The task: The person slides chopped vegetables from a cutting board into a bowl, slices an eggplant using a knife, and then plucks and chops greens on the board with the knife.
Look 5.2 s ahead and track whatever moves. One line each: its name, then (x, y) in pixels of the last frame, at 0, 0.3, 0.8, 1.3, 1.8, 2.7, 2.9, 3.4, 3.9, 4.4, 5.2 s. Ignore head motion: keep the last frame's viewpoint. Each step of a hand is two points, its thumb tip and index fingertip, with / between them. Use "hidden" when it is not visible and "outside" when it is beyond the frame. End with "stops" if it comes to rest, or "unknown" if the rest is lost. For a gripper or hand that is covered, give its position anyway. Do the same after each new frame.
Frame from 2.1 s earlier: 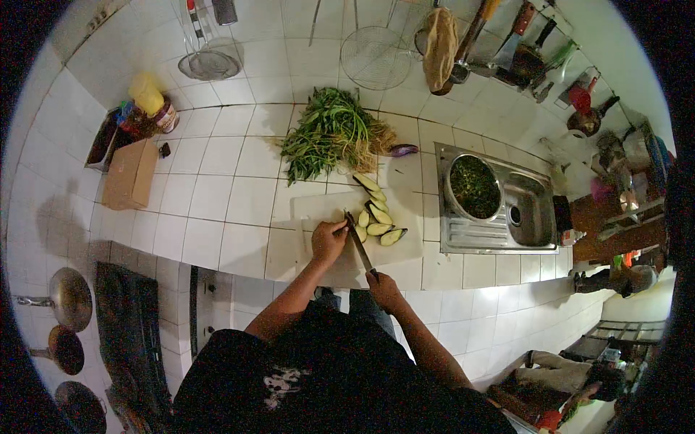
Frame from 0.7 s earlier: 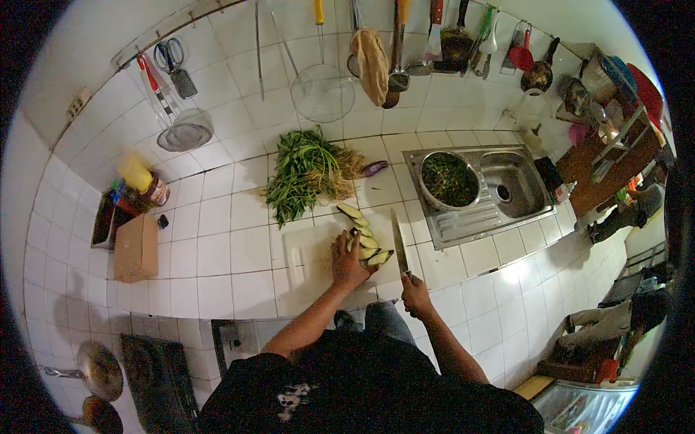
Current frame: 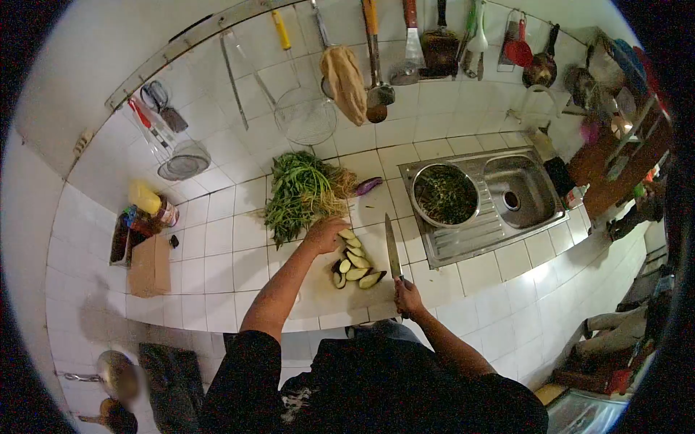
bunch of eggplant slices: (354, 264) (356, 264) (359, 264) (359, 267) (360, 267) (365, 267) (363, 266) (365, 267) (376, 271) (379, 272) (360, 277)
left hand: (337, 242)/(348, 225) (339, 239)/(349, 230) (347, 248)/(358, 239) (351, 257)/(364, 248) (354, 259)/(364, 252) (359, 264)/(366, 249) (356, 259)/(363, 243) (355, 256)/(360, 241) (363, 282)/(374, 262) (373, 286)/(381, 264) (345, 267)/(353, 265)

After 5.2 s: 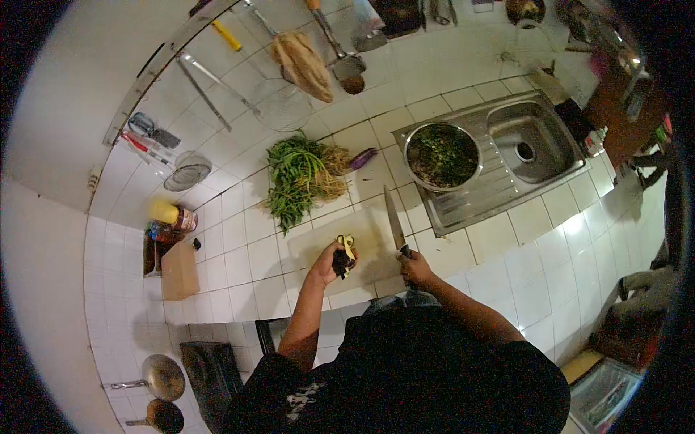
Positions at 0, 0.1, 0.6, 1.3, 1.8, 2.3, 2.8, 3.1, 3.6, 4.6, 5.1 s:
large kitchen knife: (396, 229) (396, 227) (396, 229) (398, 229) (397, 229) (396, 229) (395, 230) (395, 229) (397, 230) (357, 264) (371, 261)
bunch of eggplant slices: (344, 256) (330, 255) (276, 236) (285, 245) stops
left hand: (342, 246)/(350, 243) (326, 245)/(332, 244) (285, 239)/(272, 234) (344, 248)/(337, 238) (288, 249)/(279, 239) (345, 264)/(336, 243) (300, 246)/(295, 235) (313, 262)/(310, 252) (302, 248)/(293, 238) (340, 252)/(337, 250) (295, 248)/(293, 244)
right hand: (396, 255)/(400, 259) (395, 257)/(401, 260) (395, 254)/(399, 260) (395, 256)/(401, 260) (396, 255)/(400, 259) (396, 255)/(403, 260) (395, 255)/(401, 260) (395, 254)/(401, 259) (396, 254)/(402, 260) (367, 289)/(376, 289) (378, 288)/(383, 287)

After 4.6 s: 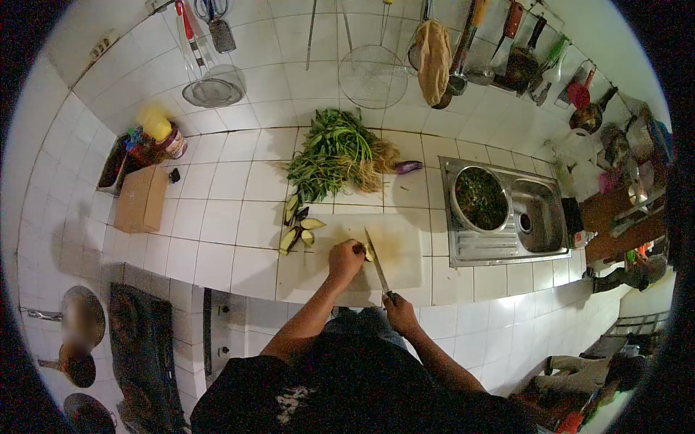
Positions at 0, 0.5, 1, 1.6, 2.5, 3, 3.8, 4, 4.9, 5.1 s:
large kitchen knife: (378, 268) (393, 269) (406, 252) (415, 251) (405, 274) (399, 280) (411, 274) stops
leafy green stalk: hidden hidden (351, 155) (352, 173) (352, 239) (341, 249) (340, 256) stops
left hand: (363, 250)/(360, 247) (313, 228)/(312, 223) (361, 162)/(355, 150) (361, 191)/(358, 190) (367, 259)/(367, 250) (367, 257)/(365, 251) (381, 250)/(379, 246) stops
right hand: (384, 297)/(387, 298) (394, 299)/(394, 298) (404, 279)/(403, 281) (410, 276)/(410, 285) (413, 303)/(412, 303) (408, 297)/(415, 297) (417, 299)/(423, 300) (417, 297)/(422, 299) stops

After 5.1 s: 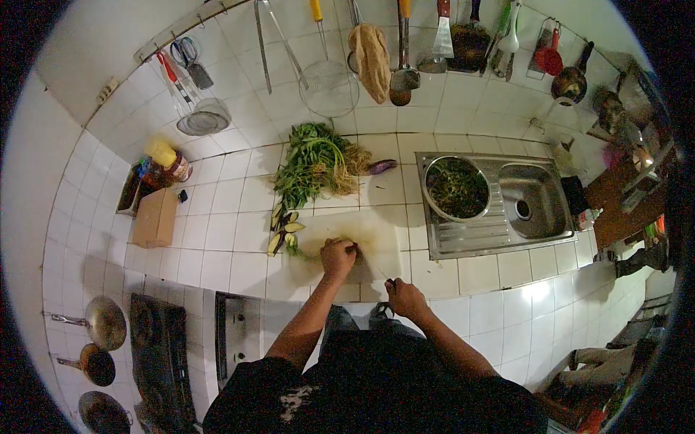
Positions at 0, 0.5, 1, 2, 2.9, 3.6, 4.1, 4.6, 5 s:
large kitchen knife: (379, 268) (380, 268) (375, 267) (376, 271) (375, 276) (387, 262) (391, 268) (368, 279) (371, 265)
left hand: (352, 250)/(351, 244) (350, 253)/(348, 247) (351, 253)/(348, 247) (353, 257)/(353, 252) (349, 256)/(348, 252) (361, 246)/(360, 239) (355, 249)/(355, 241) (329, 249)/(324, 239) (331, 245)/(328, 240)
right hand: (387, 285)/(395, 288) (388, 286)/(399, 288) (383, 281)/(394, 284) (386, 288)/(396, 291) (386, 295)/(398, 298) (400, 287)/(405, 294) (403, 294)/(408, 301) (378, 299)/(386, 301) (380, 281)/(390, 285)

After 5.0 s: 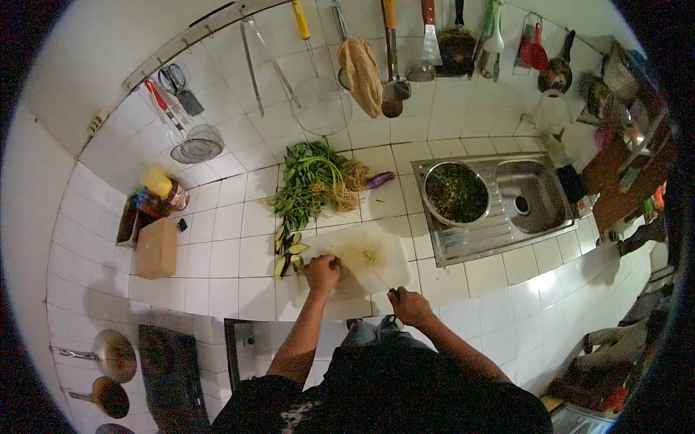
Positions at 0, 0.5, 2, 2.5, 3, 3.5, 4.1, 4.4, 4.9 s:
large kitchen knife: (380, 279) (359, 262) (329, 244) (325, 243) (327, 245) (336, 252) (339, 255) (339, 253) (381, 255)
leafy green stalk: (321, 267) (327, 256) (293, 279) (287, 280) (287, 283) (297, 276) (310, 281) (309, 288) (339, 292)
left hand: (337, 263)/(334, 258) (334, 247)/(333, 247) (294, 252)/(304, 248) (287, 252)/(297, 249) (290, 256)/(298, 254) (317, 262)/(308, 259) (310, 243)/(319, 242) (306, 220)/(331, 219) (339, 288)/(332, 275)
right hand: (391, 294)/(401, 297) (373, 288)/(381, 291) (343, 305)/(347, 292) (338, 303)/(340, 297) (340, 305)/(344, 299) (351, 306)/(355, 308) (362, 300)/(364, 297) (362, 292)/(365, 302) (385, 274)/(385, 288)

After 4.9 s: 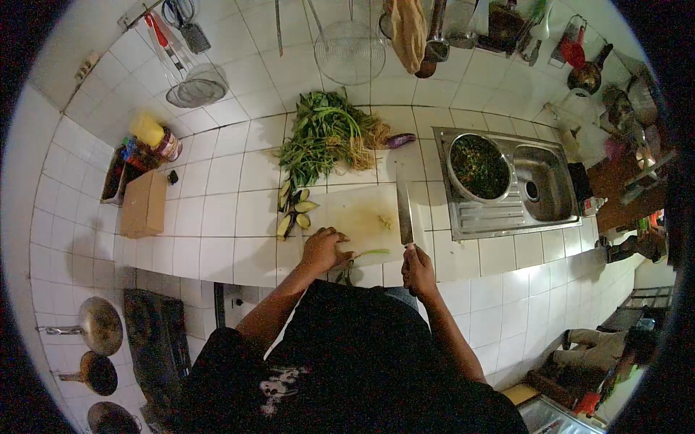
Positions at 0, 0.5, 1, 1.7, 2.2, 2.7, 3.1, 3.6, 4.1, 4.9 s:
large kitchen knife: (406, 222) (396, 208) (407, 200) (402, 208) (414, 204) (394, 224) (366, 213) (413, 235) (411, 240) (401, 262)
leafy green stalk: (352, 259) (357, 252) (349, 251) (353, 263) (368, 263) (333, 264) (313, 244) (318, 232) (323, 229) (329, 232)
left hand: (352, 254)/(345, 240) (362, 249)/(364, 244) (364, 236)/(363, 235) (353, 237)/(352, 231) (370, 262)/(374, 256) (338, 248)/(338, 246) (318, 231)/(314, 215) (341, 219)/(339, 207) (350, 221)/(349, 215) (369, 235)/(367, 230)
right hand: (409, 245)/(407, 259) (393, 245)/(404, 247) (377, 237)/(392, 231) (376, 246)/(391, 244) (384, 243)/(396, 243) (361, 264)/(376, 262) (359, 245)/(371, 242) (402, 269)/(411, 269) (407, 274)/(414, 275) (408, 281)/(417, 283)

